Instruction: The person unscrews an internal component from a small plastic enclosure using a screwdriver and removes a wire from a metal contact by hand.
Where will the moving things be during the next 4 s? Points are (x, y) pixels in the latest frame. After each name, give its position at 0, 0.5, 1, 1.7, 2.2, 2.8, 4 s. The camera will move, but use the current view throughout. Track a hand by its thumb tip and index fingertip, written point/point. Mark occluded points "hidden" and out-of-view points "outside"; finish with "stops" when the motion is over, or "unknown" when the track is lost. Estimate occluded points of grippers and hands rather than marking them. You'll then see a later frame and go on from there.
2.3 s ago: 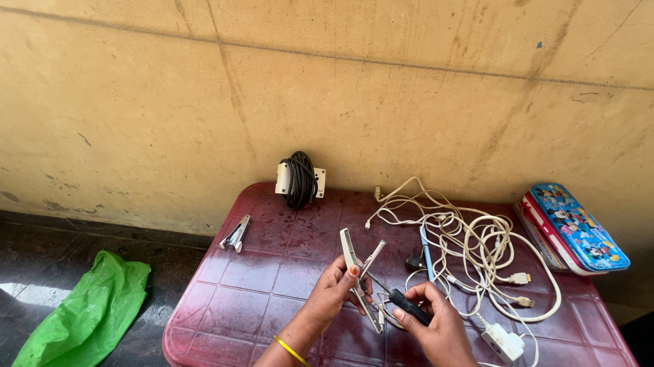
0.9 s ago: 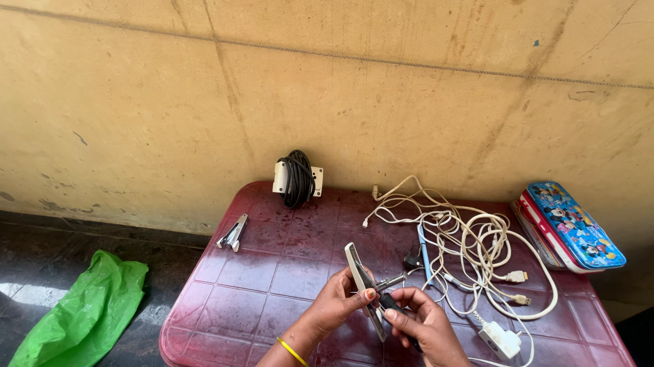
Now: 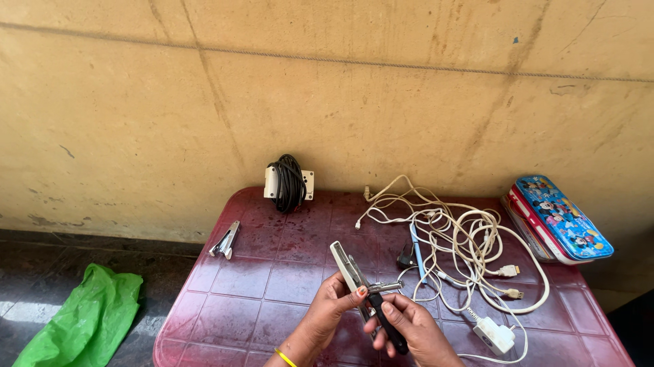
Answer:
white and metal stapler: (357, 284) (357, 293) (356, 294) (362, 295) (345, 281) (315, 269) (335, 278)
black-handled screwdriver: (380, 311) (383, 308) (380, 302) (383, 298) (381, 314) (388, 301) (398, 301)
left hand: (365, 290)/(364, 282) (367, 291)/(365, 285) (366, 290)/(365, 286) (368, 294)/(368, 285) (351, 278)/(351, 272) (308, 250)/(327, 261) (328, 259)/(348, 274)
right hand: (386, 306)/(375, 306) (392, 300)/(376, 307) (385, 310)/(384, 306) (389, 307)/(393, 298) (386, 306)/(374, 323) (385, 315)/(388, 293) (394, 314)/(390, 290)

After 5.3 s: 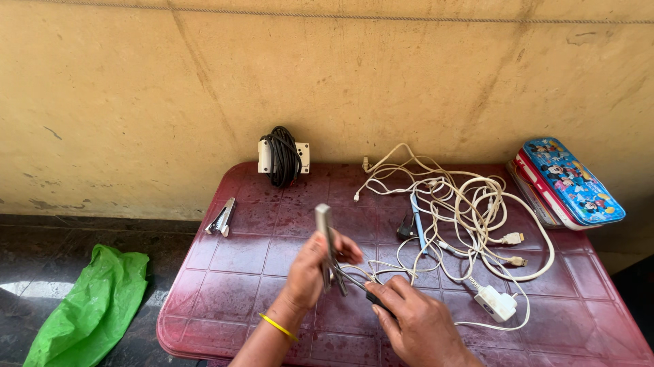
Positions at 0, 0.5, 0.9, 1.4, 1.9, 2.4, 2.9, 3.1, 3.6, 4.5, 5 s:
white and metal stapler: (328, 248) (305, 242) (349, 274) (353, 276) (338, 258) (316, 245) (339, 259) (345, 260) (335, 261) (327, 223) (331, 238)
black-handled screwdriver: (372, 296) (383, 283) (388, 277) (398, 267) (373, 284) (380, 294) (371, 300) (374, 298) (384, 294) (411, 244) (396, 278)
left hand: (321, 234)/(335, 247) (290, 219)/(325, 224) (339, 244)/(374, 260) (348, 249)/(376, 266) (330, 240)/(350, 249) (301, 223)/(328, 234) (333, 236)/(353, 252) (340, 239)/(359, 255) (332, 234)/(353, 222) (319, 208)/(326, 193) (328, 222)/(342, 210)
right hand: (377, 313)/(368, 287) (384, 298)/(382, 273) (391, 290)/(387, 264) (399, 282)/(396, 257) (381, 308)/(375, 281) (384, 309)/(376, 282) (378, 316)/(368, 288) (379, 318)/(369, 289) (390, 291)/(375, 283) (420, 259)/(415, 239) (395, 291)/(396, 270)

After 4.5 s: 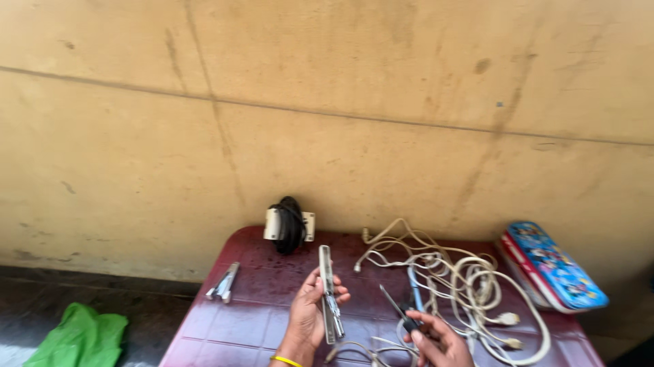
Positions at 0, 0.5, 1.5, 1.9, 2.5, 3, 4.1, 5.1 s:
white and metal stapler: (329, 293) (332, 308) (349, 331) (360, 315) (360, 322) (361, 322) (349, 321) (354, 324)
black-handled screwdriver: (406, 319) (393, 354) outside (392, 355) (390, 360) (393, 353) (371, 362) (384, 349)
left hand: (323, 277)/(330, 263) (331, 292)/(344, 281) (350, 302)/(373, 307) (361, 316)/(365, 316) (361, 318)/(366, 319) (359, 316)/(364, 320) (343, 305)/(352, 306) (352, 308)/(357, 310)
right hand: (415, 336)/(410, 315) outside/(393, 345) outside/(381, 358) (406, 356)/(387, 343) (403, 360)/(389, 365) (392, 366)/(397, 349) outside/(369, 364) outside/(394, 352)

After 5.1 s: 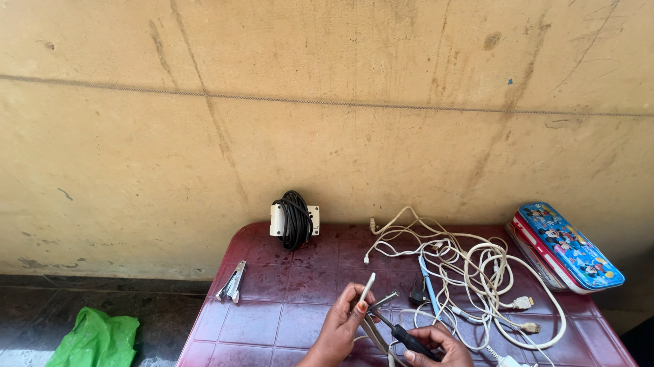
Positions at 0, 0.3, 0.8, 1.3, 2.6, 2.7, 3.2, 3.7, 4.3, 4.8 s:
white and metal stapler: (369, 316) (369, 318) (365, 308) (366, 311) (375, 317) (377, 320) (384, 324) (376, 321) (356, 310) (339, 301)
black-handled screwdriver: (401, 334) (390, 344) (402, 338) (397, 332) (400, 334) (401, 333) (403, 336) (398, 338) (393, 345) (409, 331)
left hand: (365, 300)/(371, 301) (358, 297)/(372, 299) (354, 293)/(361, 296) (372, 308)/(371, 301) (380, 320)/(381, 312) (383, 327)/(383, 316) (392, 332)/(391, 323) (390, 330)/(385, 323) (365, 307)/(364, 307) (332, 283)/(349, 281)
right hand: (408, 354)/(411, 336) (408, 346)/(393, 344) (405, 354)/(403, 337) (409, 343)/(400, 333) (409, 347)/(406, 336) (416, 340)/(404, 339) (417, 340)/(395, 343) (412, 347)/(396, 338) (405, 351)/(395, 351) (414, 343)/(412, 335)

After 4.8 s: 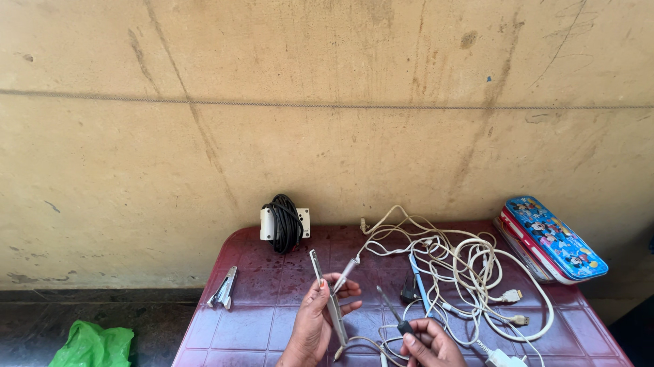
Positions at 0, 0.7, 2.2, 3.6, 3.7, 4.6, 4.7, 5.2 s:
white and metal stapler: (331, 299) (353, 308) (393, 331) (373, 326) (367, 324) (253, 282) stops
black-handled screwdriver: (403, 325) (396, 340) (431, 329) outside outside (401, 343) (410, 316) (418, 296)
left hand: (324, 281)/(340, 278) (338, 291)/(362, 298) (398, 357)/(390, 326) (361, 322)/(369, 322) (357, 322)/(362, 313) (228, 274)/(220, 275) (234, 278)/(224, 277) (257, 291)/(234, 284)
right hand: (407, 337)/(406, 330) (397, 342)/(378, 345) (407, 353)/(410, 312) (387, 358)/(374, 351) (380, 364)/(365, 358) (397, 342)/(383, 320) (401, 324)/(399, 302) (409, 304)/(414, 288)

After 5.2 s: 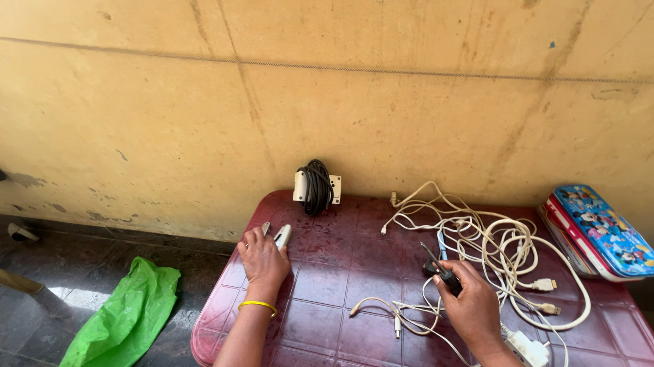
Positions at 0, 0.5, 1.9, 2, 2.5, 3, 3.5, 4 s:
white and metal stapler: (281, 239) (277, 237) (266, 239) stops
black-handled screwdriver: (443, 272) (451, 270) (570, 249) (567, 253) (503, 261) (413, 276) (391, 286) (400, 297)
small dark plastic component: (429, 268) (429, 268) hidden hidden (379, 256) (354, 267) (359, 270) (361, 278)
left hand: (286, 250)/(266, 241) (281, 248)/(262, 240) (457, 275)/(435, 254) (454, 274)/(431, 253) (378, 259)/(382, 263) (350, 259)/(357, 260) (350, 262)/(358, 261) (364, 277)/(367, 269)
right hand: (433, 279)/(441, 264) (440, 276)/(446, 263) (545, 251)/(547, 243) (545, 252)/(545, 244) (500, 277)/(505, 247) (412, 287)/(412, 265) (390, 298)/(389, 276) (399, 306)/(399, 288)

